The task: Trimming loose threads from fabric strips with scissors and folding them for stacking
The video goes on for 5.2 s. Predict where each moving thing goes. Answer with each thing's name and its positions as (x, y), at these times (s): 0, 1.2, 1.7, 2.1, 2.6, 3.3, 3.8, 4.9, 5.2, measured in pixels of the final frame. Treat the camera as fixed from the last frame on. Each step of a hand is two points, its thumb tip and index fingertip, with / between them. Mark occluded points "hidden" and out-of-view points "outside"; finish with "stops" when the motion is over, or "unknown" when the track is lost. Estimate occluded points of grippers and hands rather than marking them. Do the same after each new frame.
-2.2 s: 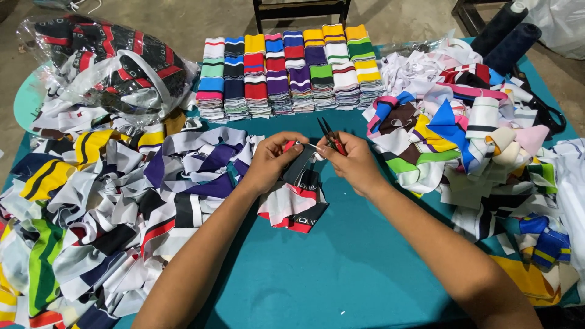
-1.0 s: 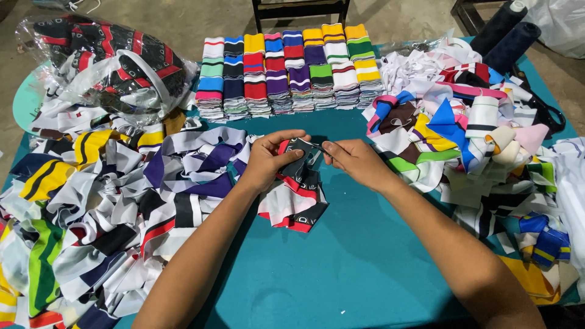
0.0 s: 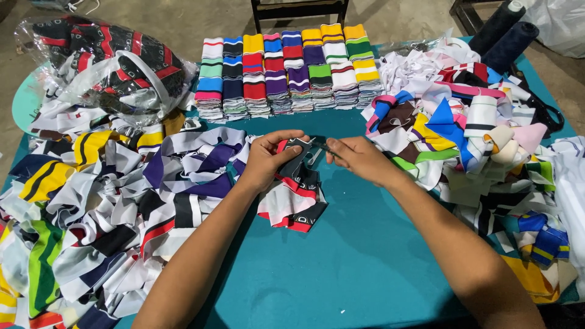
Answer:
red and black thread snips: (327, 150) (331, 140) (328, 151) (324, 152) (318, 152) stops
left hand: (304, 150)/(303, 130) (306, 144)/(305, 149) (298, 137)/(302, 139) (299, 142)/(305, 139) (307, 156)/(305, 137) (305, 158)/(303, 135) (306, 158)/(302, 134) stops
right hand: (330, 138)/(332, 164) (320, 147)/(328, 161) (325, 137)/(349, 165) (319, 137)/(339, 165) (321, 151)/(326, 169) (321, 146)/(334, 170) (322, 153)/(326, 170) stops

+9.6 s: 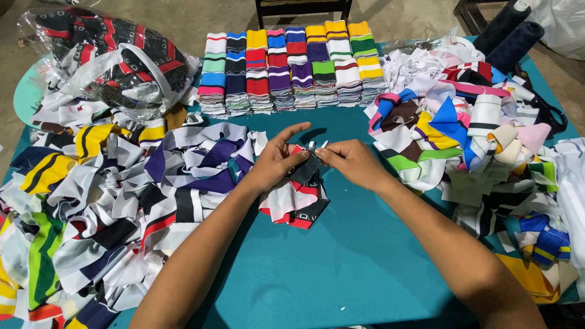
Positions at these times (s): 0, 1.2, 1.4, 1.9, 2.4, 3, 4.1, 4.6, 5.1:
red and black thread snips: (316, 153) (317, 152) (315, 153) hidden hidden hidden (314, 137) (302, 138) (327, 132)
black, red and white printed fabric strip: (295, 189) (295, 189) (295, 189) (295, 190) (295, 189) (295, 190) (287, 198) stops
left hand: (306, 157)/(308, 126) (307, 158)/(309, 126) (307, 160)/(311, 127) (309, 160)/(312, 127) (308, 160)/(312, 127) (308, 160)/(312, 127) (268, 186)/(260, 162) (263, 190)/(258, 171) (260, 187)/(256, 177)
right hand: (318, 149)/(327, 170) (320, 148)/(334, 171) (316, 148)/(333, 171) (318, 145)/(326, 168) (316, 149)/(332, 171) (317, 149)/(329, 170) (320, 142)/(321, 134) (304, 144)/(312, 140) (393, 87)/(394, 81)

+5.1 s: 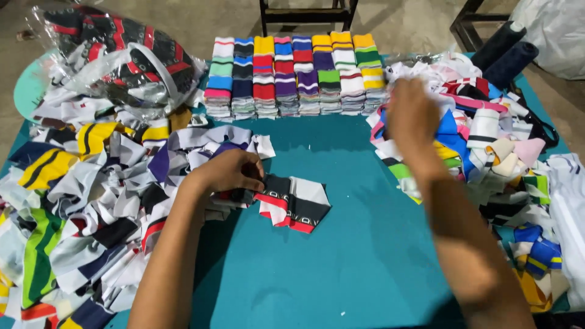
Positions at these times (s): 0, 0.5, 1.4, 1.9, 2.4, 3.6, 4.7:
red and black thread snips: (337, 154) (375, 169) stops
black, red and white printed fabric strip: (291, 201) (295, 201) (293, 176) (307, 166) (307, 163) (302, 182) (308, 173)
left hand: (264, 191)/(260, 181) (291, 171)/(287, 173) (304, 146)/(314, 122) (303, 168)/(304, 174) (303, 125)/(315, 107) (290, 163)/(289, 167) (306, 126)/(311, 129)
right hand: (396, 98)/(397, 92) (355, 135)/(373, 112) (298, 160)/(286, 146) (337, 116)/(327, 106) (317, 138)/(314, 108) (297, 164)/(295, 150) (325, 125)/(311, 126)

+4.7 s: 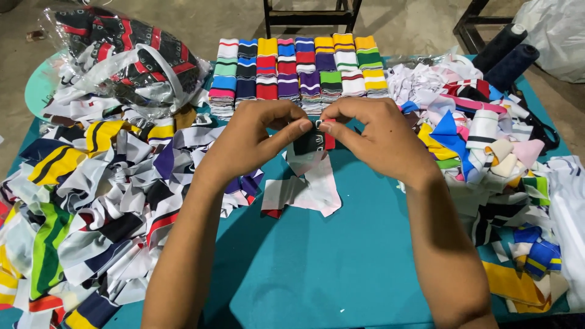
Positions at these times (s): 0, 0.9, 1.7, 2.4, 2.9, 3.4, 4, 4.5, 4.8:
black, red and white printed fabric strip: (310, 170) (311, 168) (311, 170) (314, 163) (312, 159) (312, 167) (310, 164) (311, 155) (312, 155)
left hand: (309, 123)/(313, 127) (310, 119)/(316, 124) (310, 123)/(315, 123) (313, 127)/(308, 127) (313, 126)/(315, 118) (292, 130)/(314, 123) (308, 121)/(313, 102) (309, 114)/(311, 114) (311, 122)/(317, 113)
right hand: (327, 124)/(314, 124) (323, 115)/(312, 122) (328, 121)/(312, 122) (321, 126)/(311, 117) (316, 117)/(304, 103) (333, 120)/(315, 115) (319, 122)/(312, 116) (314, 118)/(302, 100) (318, 113)/(307, 93)

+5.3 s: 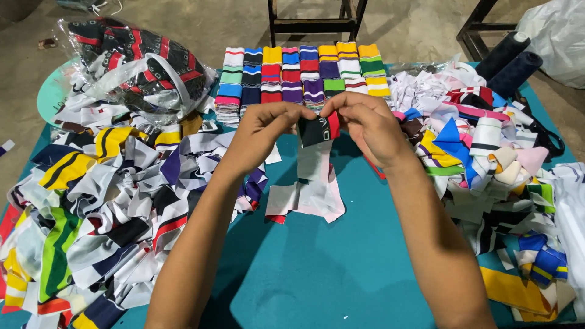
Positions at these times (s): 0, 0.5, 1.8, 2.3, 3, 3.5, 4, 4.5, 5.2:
black, red and white printed fabric strip: (314, 168) (314, 168) (314, 162) (315, 170) (317, 164) (319, 162) (320, 171) (295, 139) (314, 160)
left hand: (298, 110)/(316, 112) (309, 123)/(311, 105) (307, 127)/(308, 122) (306, 115)/(316, 115) (317, 129)/(317, 125) (306, 130)/(314, 116) (317, 131)/(319, 118) (236, 80)/(234, 72) (211, 87)/(211, 83)
right hand: (341, 110)/(321, 110) (322, 112)/(315, 116) (318, 123)/(303, 102) (341, 116)/(325, 116) (323, 121)/(315, 112) (325, 118)/(318, 105) (325, 119)/(320, 99) (313, 170)/(305, 170) (410, 217)/(398, 216)

